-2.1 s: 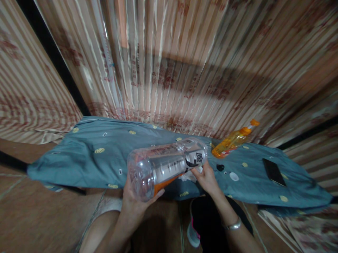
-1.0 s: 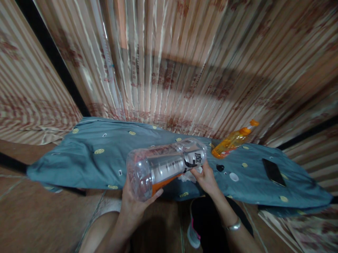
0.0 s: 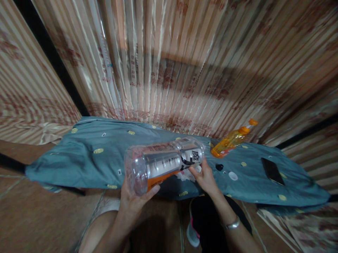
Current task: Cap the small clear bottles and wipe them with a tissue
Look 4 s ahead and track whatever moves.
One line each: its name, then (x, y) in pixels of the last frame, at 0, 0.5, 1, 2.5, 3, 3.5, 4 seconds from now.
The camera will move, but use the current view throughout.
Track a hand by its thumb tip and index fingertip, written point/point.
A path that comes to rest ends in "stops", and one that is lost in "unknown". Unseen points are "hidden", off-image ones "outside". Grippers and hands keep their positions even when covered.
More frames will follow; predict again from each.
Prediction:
left hand: (154, 182)/(139, 162) (155, 180)/(136, 159) (156, 181)/(140, 160) (159, 180)/(140, 154) (159, 179)/(144, 155) (159, 178)/(145, 154) (160, 177)/(152, 159)
right hand: (189, 165)/(196, 152) (190, 165)/(196, 152) (190, 166)/(196, 151) (189, 165)/(195, 152) (188, 165)/(205, 148) (188, 164)/(204, 148) (189, 164)/(202, 149)

